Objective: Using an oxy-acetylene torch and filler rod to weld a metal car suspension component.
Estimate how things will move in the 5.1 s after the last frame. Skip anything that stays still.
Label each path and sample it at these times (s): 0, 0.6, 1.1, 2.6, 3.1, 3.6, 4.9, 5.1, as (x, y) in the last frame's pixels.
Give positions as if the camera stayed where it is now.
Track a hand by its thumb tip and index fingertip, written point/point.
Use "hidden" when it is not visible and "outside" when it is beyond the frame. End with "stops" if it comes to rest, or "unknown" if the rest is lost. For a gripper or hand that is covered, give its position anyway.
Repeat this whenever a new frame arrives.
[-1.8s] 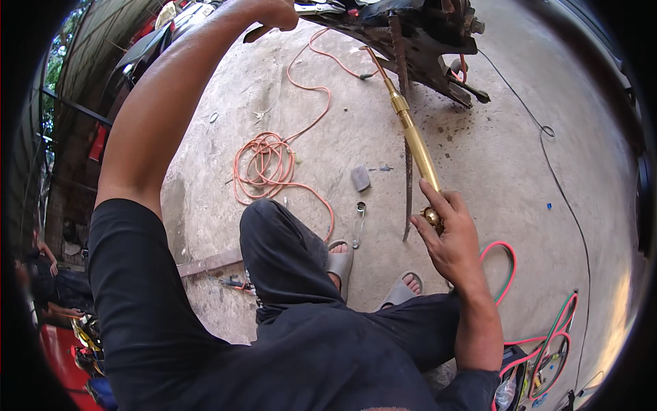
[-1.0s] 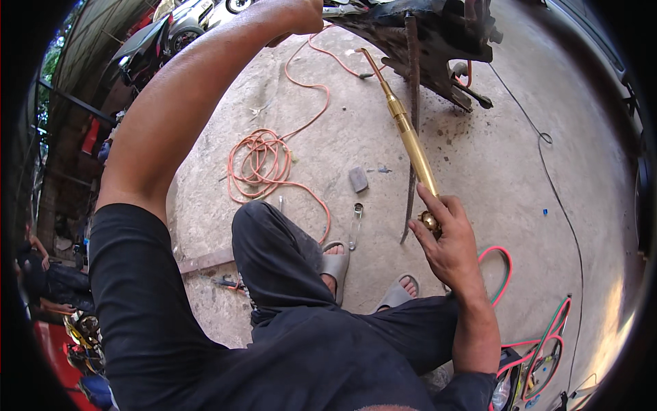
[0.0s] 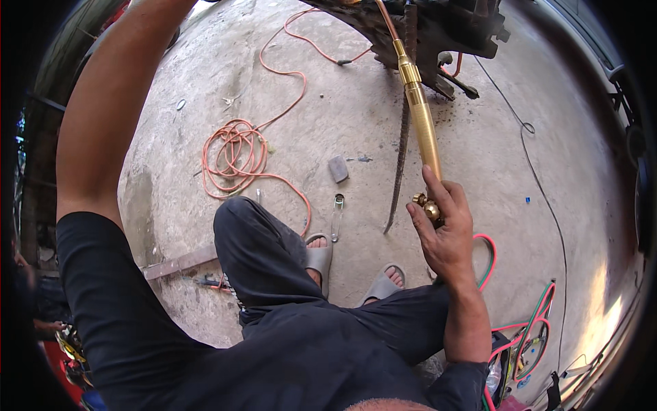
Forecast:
brass oxy-acetylene torch: (418, 108) (412, 101) (415, 100) (415, 100) (413, 104) (390, 124) (388, 134) (387, 132)
right hand: (411, 208)/(425, 167) (408, 201)/(419, 160) (407, 199)/(421, 159) (407, 199)/(420, 158) (406, 200)/(417, 159) (405, 213)/(403, 175) (404, 232)/(405, 192) (404, 229)/(404, 189)

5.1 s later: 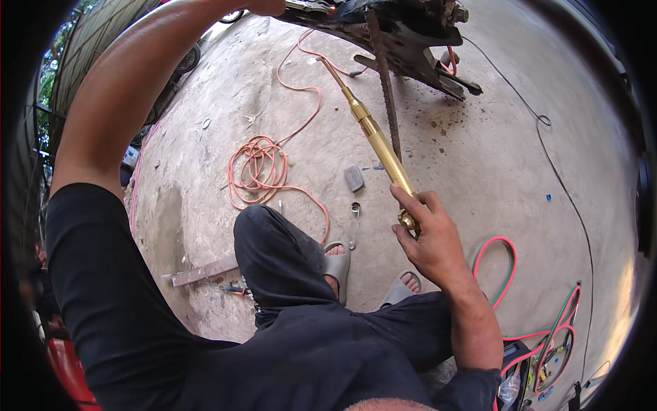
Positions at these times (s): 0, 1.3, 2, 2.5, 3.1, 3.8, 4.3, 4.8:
brass oxy-acetylene torch: (374, 136) (378, 142) (378, 144) (378, 146) (378, 144) (401, 141) (429, 129) (431, 152)
locking pliers with yellow handles: (298, 6) (297, 7) (312, 1) (292, 5) (301, 8) (292, 12) (263, 142) (322, 161)
left hand: (281, 2)/outside (274, 13)/(277, 2) (285, 6)/outside (273, 9)/(277, 0) (274, 9)/(278, 1) (266, 17)/outside (288, 165)/(282, 160) (341, 187)/(333, 172)
right hand: (399, 229)/(395, 189) (399, 233)/(397, 189) (400, 235)/(397, 191) (398, 233)/(395, 188) (398, 235)/(396, 190) (414, 242)/(421, 196) (419, 247)/(427, 206) (414, 260)/(420, 222)

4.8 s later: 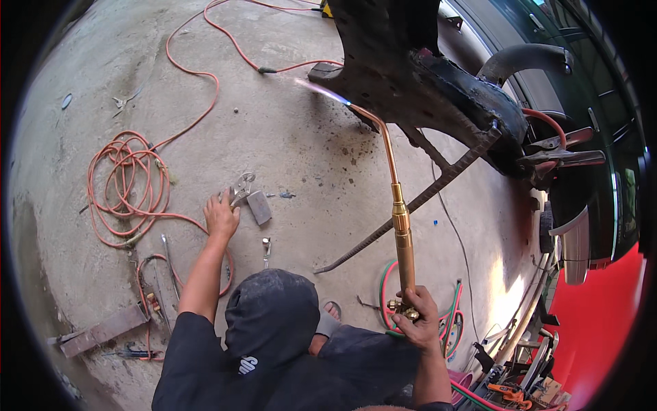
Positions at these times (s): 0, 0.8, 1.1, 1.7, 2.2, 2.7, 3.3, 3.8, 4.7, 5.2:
brass oxy-acetylene torch: (401, 221) (418, 213) (474, 215) (598, 240) (517, 272) (530, 212) (443, 207) (443, 193) stops
thin bent filler rod: hidden hidden (207, 246) (182, 211) (150, 155) outside (335, 86) (348, 76) stops
left hand: (236, 214)/(225, 194) (190, 275)/(185, 267) (211, 257)/(205, 247) (226, 235)/(227, 226) (137, 177)/(152, 180) (197, 135)/(253, 117) (281, 129)/(285, 116) (292, 112)/(294, 108) (303, 109)/(304, 101) (301, 108)/(302, 101)
right hand: (391, 317)/(402, 290) (391, 323)/(410, 298) (419, 335)/(442, 309) (509, 355)/(540, 320) (445, 372)/(478, 345) (458, 338)/(487, 301) (422, 318)/(436, 283) (421, 300)/(435, 265) stops

